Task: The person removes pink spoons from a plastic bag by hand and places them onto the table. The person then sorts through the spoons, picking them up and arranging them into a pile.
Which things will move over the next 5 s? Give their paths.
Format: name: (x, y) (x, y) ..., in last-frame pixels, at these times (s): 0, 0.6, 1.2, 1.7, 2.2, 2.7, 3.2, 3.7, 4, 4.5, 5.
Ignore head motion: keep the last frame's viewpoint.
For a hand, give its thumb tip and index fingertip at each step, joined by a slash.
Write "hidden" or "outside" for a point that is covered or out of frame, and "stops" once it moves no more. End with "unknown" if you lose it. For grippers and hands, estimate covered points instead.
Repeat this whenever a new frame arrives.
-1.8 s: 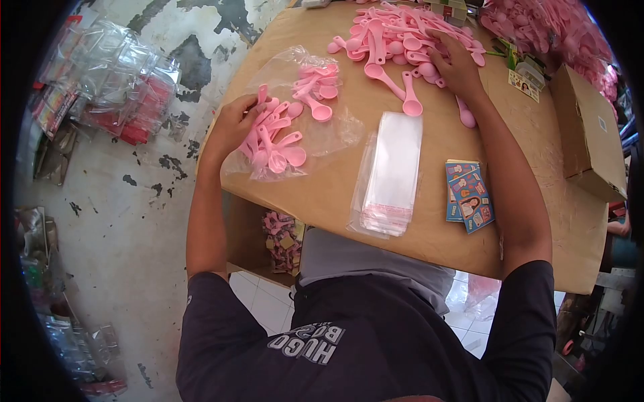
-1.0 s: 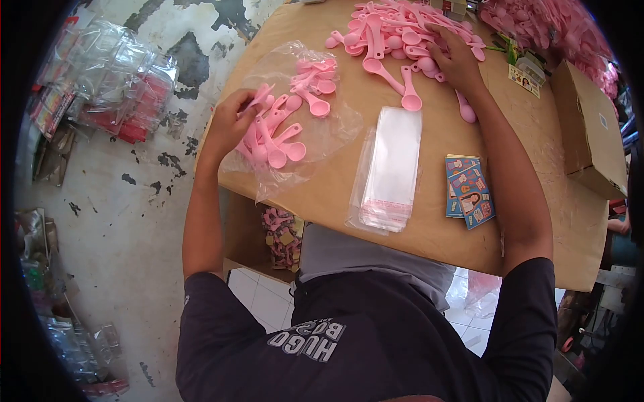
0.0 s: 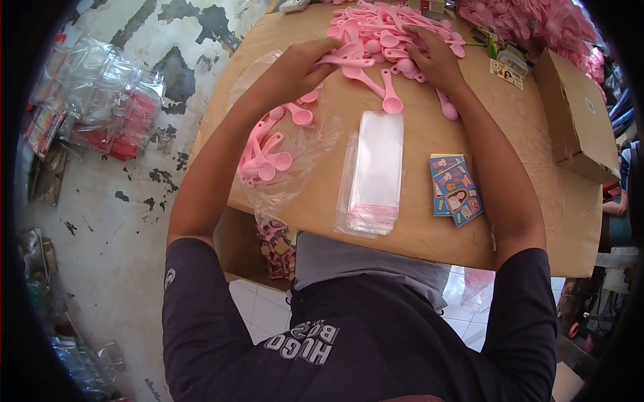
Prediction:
bunch of pink spoons: (346, 56) (383, 79) (383, 79) (383, 79) hidden hidden hidden hidden hidden hidden hidden
pink measuring spoon: (298, 113) (298, 113) (314, 94) hidden hidden hidden hidden hidden hidden hidden hidden
bunch of pink spoons: hidden hidden hidden hidden (256, 117) (262, 115) (272, 114) (286, 88) (341, 56) (345, 67) (345, 67)
left hand: (334, 62)/(344, 41) (288, 113)/(301, 98) (306, 102)/(319, 86) (346, 45)/(353, 24) (255, 118)/(250, 110) (263, 114)/(261, 100) (264, 117)/(268, 103) (289, 95)/(296, 83) (331, 56)/(342, 37) (268, 120)/(276, 108) (259, 136)/(257, 130)

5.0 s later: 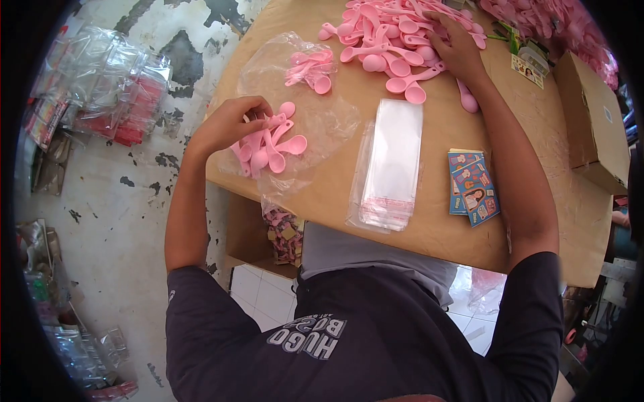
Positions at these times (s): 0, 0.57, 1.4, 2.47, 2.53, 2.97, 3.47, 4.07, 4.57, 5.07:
bunch of pink spoons: (258, 137) (256, 139) (271, 69) (342, 54) stops
bunch of pink spoons: hidden hidden (258, 133) (258, 133) (261, 130) (258, 115) (253, 97) (278, 117) (258, 94) (285, 135)
left hand: (268, 121)/(267, 114) (266, 114)/(255, 121) (279, 35)/(263, 49) (266, 127)/(268, 107) (260, 132)/(265, 112) (257, 121)/(255, 114) (253, 103)/(257, 100) (284, 129)/(265, 122) (264, 100)/(267, 89) (283, 146)/(288, 124)

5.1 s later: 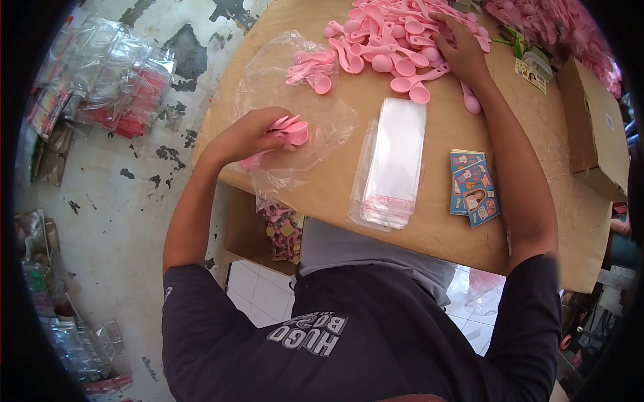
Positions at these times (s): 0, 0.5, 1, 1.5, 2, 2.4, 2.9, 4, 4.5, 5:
clear plastic bag: (295, 116) (295, 116) (295, 116) (295, 116) (295, 116) (271, 113) (287, 118) (289, 122) (280, 118) (265, 109)
bunch of pink spoons: (288, 131) (264, 90) (287, 63) (357, 35) (357, 35) (357, 35) (357, 35) hidden hidden hidden
pink measuring spoon: (249, 162) (249, 162) (249, 162) (249, 162) (238, 156) (237, 148) (241, 139) (295, 99) hidden hidden
bunch of pink spoons: (312, 69) (312, 69) (312, 69) (312, 69) (312, 69) (312, 69) (312, 69) (312, 69) (312, 71) (295, 82)
left hand: (286, 141)/(292, 120) (265, 96)/(265, 92) (280, 65)/(288, 57) (347, 9)/outside (249, 127)/(245, 120) (236, 136)/(224, 138) (235, 117)/(229, 120) (287, 109)/(293, 103) (298, 80)/(314, 48) (280, 90)/(288, 73)

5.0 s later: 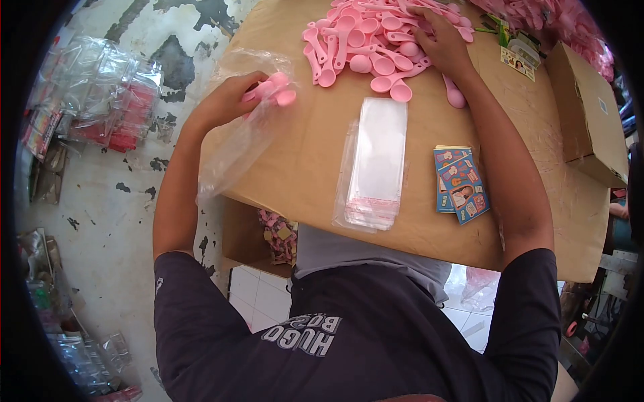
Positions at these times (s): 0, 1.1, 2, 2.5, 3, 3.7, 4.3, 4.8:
clear plastic bag: (247, 119) (263, 132) stops
bunch of pink spoons: (272, 89) (261, 103) (259, 99) (254, 94) (279, 102) (291, 107) (358, 2) (363, 13)
left hand: (260, 98)/(267, 80) (258, 114)/(258, 88) (254, 109)/(248, 89) (247, 102)/(250, 80) (263, 106)/(278, 83) (274, 118)/(290, 90) (333, 5)/outside (323, 30)/(342, 2)

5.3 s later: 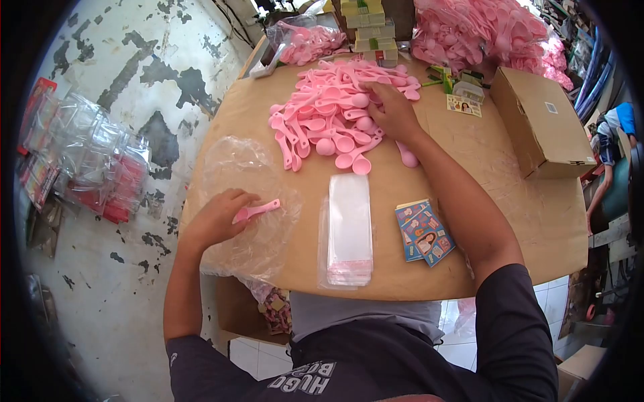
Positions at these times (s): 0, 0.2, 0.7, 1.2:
pink measuring spoon: (257, 210) (252, 211) (263, 174) outside
left hand: (247, 217)/(256, 198) (246, 218)/(253, 203) (258, 175)/(254, 168) outside

